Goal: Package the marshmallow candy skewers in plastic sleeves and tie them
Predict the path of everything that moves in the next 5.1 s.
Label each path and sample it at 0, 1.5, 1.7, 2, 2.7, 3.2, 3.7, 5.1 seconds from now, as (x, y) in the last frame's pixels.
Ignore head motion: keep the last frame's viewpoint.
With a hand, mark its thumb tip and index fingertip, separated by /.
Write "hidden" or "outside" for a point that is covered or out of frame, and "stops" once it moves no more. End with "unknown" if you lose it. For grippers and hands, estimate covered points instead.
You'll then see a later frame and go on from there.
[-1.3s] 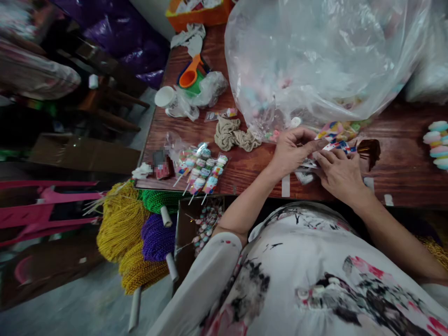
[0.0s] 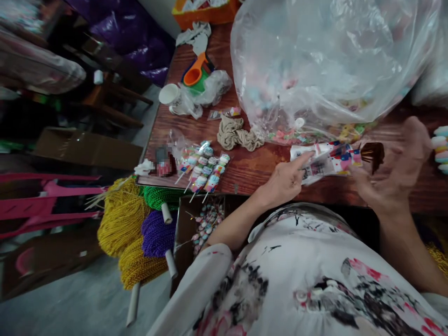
narrow bundle of printed plastic sleeves: hidden hidden hidden (323, 152) (326, 150) (255, 155) (254, 162) (254, 162)
fanned stack of printed plastic sleeves: (326, 161) (330, 155) (327, 153) (323, 163) (332, 161) (306, 161) (329, 152) (329, 152)
left hand: (305, 175)/(319, 156) (273, 167)/(267, 158) (283, 183)/(281, 175) (297, 187)/(305, 179) (316, 165)/(321, 159) (244, 165)/(249, 153) (295, 180)/(298, 165) (320, 166)/(318, 168)
right hand: (341, 167)/(392, 123) (341, 172)/(347, 181) (339, 167)/(342, 172) (344, 166)/(339, 165) (349, 163)/(338, 159) (315, 156)/(306, 146) (395, 172)/(389, 165) outside

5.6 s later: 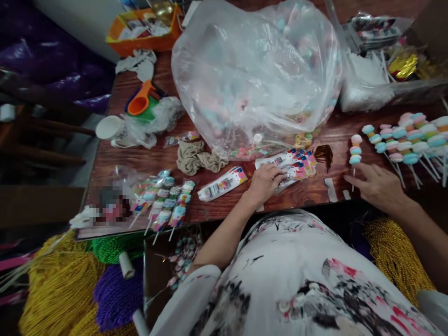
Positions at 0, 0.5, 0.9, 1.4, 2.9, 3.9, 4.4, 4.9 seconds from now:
pastel marshmallow skewer: (356, 151) (335, 171) (312, 177) (307, 170) (290, 186) (291, 185) (284, 190) (285, 188)
left hand: (284, 176)/(284, 178) (283, 175)/(281, 177) (285, 177)/(283, 179) (284, 177)/(284, 177) (306, 199)/(294, 185) (294, 196)/(281, 191) unknown
right hand: (363, 180)/(348, 176) (392, 172)/(389, 173) (352, 176)/(351, 175) (353, 165)/(355, 162) (306, 173)/(310, 173) (322, 169)/(330, 169) (314, 167)/(320, 171) (316, 164)/(325, 169)

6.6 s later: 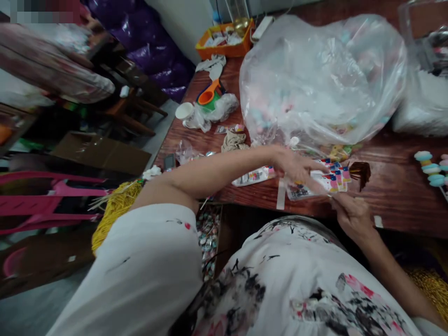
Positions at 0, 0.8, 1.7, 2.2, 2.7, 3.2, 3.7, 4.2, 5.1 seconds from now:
pastel marshmallow skewer: (311, 180) (293, 150) (290, 161) (291, 163) (292, 160) (290, 165) (290, 167) (288, 161) (285, 166)
single printed plastic sleeve: (304, 174) (280, 128) (279, 142) (280, 146) (279, 148) (281, 156) (284, 160) (285, 157) (283, 164)
left hand: (326, 173)/(331, 163) (292, 112)/(294, 133) (286, 129)/(290, 149) (284, 131)/(291, 150) (277, 135)/(291, 140) (268, 135)/(277, 147) (276, 141)/(287, 157) (290, 145)/(295, 159) (283, 145)/(287, 159)
right hand: (333, 201)/(327, 201) (318, 188)/(313, 188) (308, 190)/(303, 189) (312, 188)/(305, 184) (310, 188)/(308, 196) (317, 187)/(310, 181) (305, 189)/(305, 200) (300, 185)/(302, 199) (303, 189)/(304, 199)

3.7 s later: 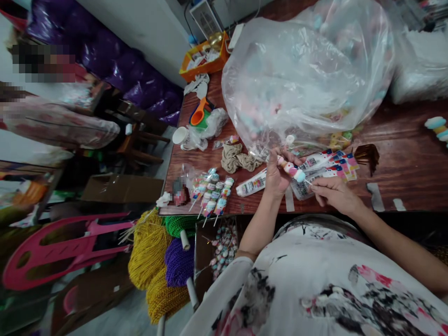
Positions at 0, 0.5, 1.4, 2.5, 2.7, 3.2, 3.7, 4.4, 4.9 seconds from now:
pastel marshmallow skewer: (290, 168) (286, 163) (285, 168) (303, 189) (308, 195) (290, 211) (290, 221) (318, 215) (319, 182)
single printed plastic sleeve: (283, 162) (282, 159) (283, 166) (302, 193) (308, 198) (288, 214) (288, 223) (318, 215) (319, 182)
left hand: (270, 145)/(285, 158) (285, 146)/(294, 159) (278, 147)/(286, 161) (304, 174)/(307, 183) (311, 183)/(309, 192) (290, 206)/(299, 206) (310, 221)/(303, 225) (325, 212)/(324, 215) (328, 178)/(331, 181)
right hand: (311, 186)/(313, 198) (304, 184)/(310, 197) (309, 187)/(312, 197) (319, 177)/(314, 167) (311, 185)/(309, 182) (296, 187)/(302, 189) (315, 209)/(314, 213) (330, 207)/(332, 214) (362, 145)/(353, 146)

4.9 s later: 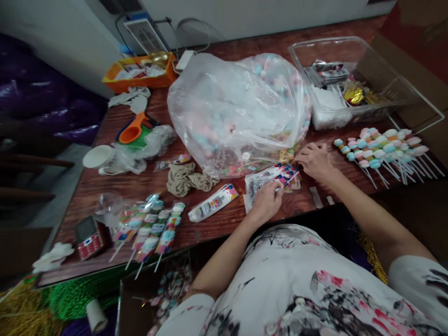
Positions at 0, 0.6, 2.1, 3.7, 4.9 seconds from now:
pastel marshmallow skewer: (275, 194) (270, 192) (273, 203) (269, 238) (259, 212)
single printed plastic sleeve: (275, 194) (270, 194) (273, 203) (267, 239) (259, 212)
gold twist tie: hidden (303, 159) (282, 195) (284, 230) hidden
left hand: (282, 190)/(285, 192) (277, 185)/(276, 188) (280, 195)/(282, 194) (283, 239)/(282, 238) (265, 206)/(256, 179)
right hand: (302, 160)/(297, 162) (310, 155)/(305, 155) (289, 198)/(285, 197) (296, 236)/(286, 242) unknown

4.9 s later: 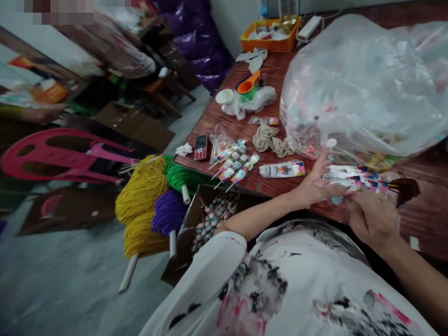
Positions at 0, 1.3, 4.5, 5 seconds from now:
left hand: (353, 194)/(348, 164) (345, 197)/(341, 195) (340, 188)/(339, 189) (343, 189)/(340, 190)

